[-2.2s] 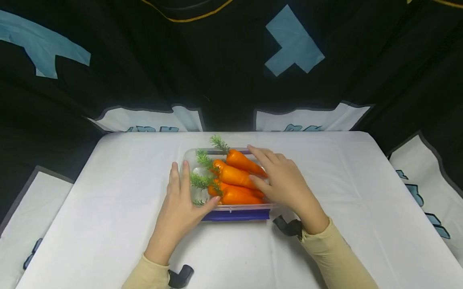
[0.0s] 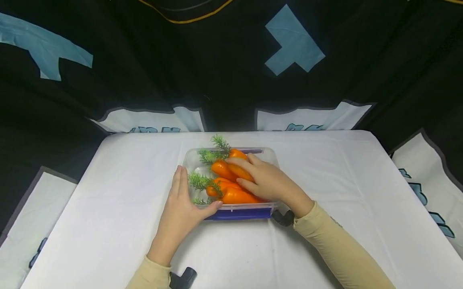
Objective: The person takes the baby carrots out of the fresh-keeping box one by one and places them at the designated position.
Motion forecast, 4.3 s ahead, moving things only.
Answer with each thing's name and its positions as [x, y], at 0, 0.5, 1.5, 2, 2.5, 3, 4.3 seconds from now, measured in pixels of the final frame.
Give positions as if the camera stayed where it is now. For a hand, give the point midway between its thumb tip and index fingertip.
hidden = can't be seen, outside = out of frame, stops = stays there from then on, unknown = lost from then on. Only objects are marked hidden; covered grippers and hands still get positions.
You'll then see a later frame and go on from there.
orange toy carrot with green top: [241, 170] [255, 164] [302, 159] [299, 160] [301, 161] [299, 165] [300, 166]
right hand: [226, 171] [240, 158] [285, 145] [282, 149] [283, 149] [284, 151] [264, 139]

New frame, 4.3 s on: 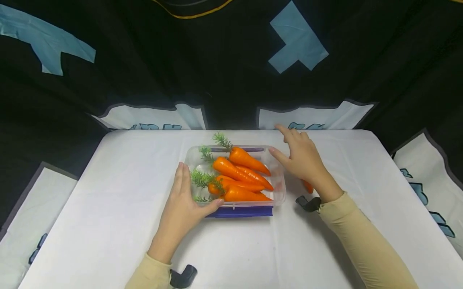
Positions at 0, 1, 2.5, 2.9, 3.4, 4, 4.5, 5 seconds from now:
orange toy carrot with green top: [247, 160] [243, 159] [245, 152] [252, 149] [278, 141] [320, 150] [323, 157] [323, 160]
right hand: [266, 137] [232, 159] [232, 157] [239, 153] [262, 141] [303, 139] [308, 146] [308, 150]

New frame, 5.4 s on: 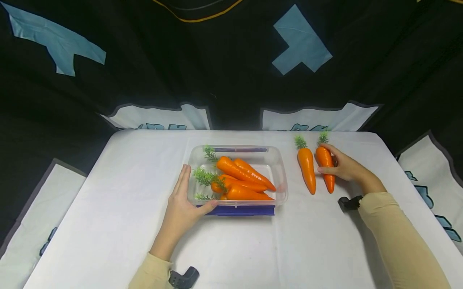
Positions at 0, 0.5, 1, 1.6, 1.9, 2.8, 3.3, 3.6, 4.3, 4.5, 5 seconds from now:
right hand: [311, 156] [311, 146] [273, 149] [231, 185] [226, 188] [226, 186] [227, 172] stops

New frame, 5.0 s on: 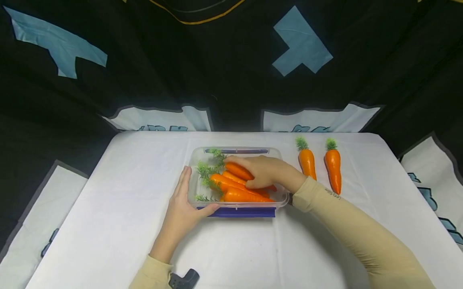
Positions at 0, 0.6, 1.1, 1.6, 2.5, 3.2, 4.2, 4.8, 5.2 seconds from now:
orange toy carrot with green top: [239, 170] [241, 158] [265, 149] [311, 152] [326, 169] [323, 169] stops
right hand: [230, 172] [229, 158] [253, 149] [298, 148] [312, 161] [308, 162] [301, 153] [247, 176] [232, 190]

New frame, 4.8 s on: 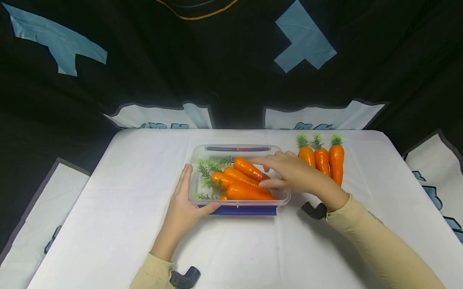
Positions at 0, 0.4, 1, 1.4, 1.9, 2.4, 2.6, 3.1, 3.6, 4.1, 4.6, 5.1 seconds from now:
orange toy carrot with green top: [245, 192] [245, 192] [240, 192] [239, 190] [244, 173] [255, 160] [264, 156] [298, 155] [344, 160] [357, 172] [356, 173] [354, 177]
right hand: [248, 175] [233, 188] [227, 192] [227, 190] [231, 174] [243, 162] [251, 156] [284, 149] [328, 150] [342, 159] [341, 160] [338, 163]

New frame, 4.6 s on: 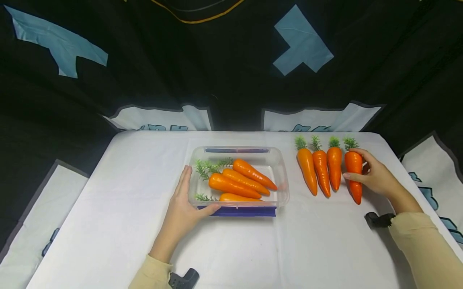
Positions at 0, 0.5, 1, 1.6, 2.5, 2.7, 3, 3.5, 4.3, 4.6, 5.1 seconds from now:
right hand: [338, 161] [336, 164] [326, 152] [265, 158] [219, 185] [215, 187] [213, 188] [214, 188] stops

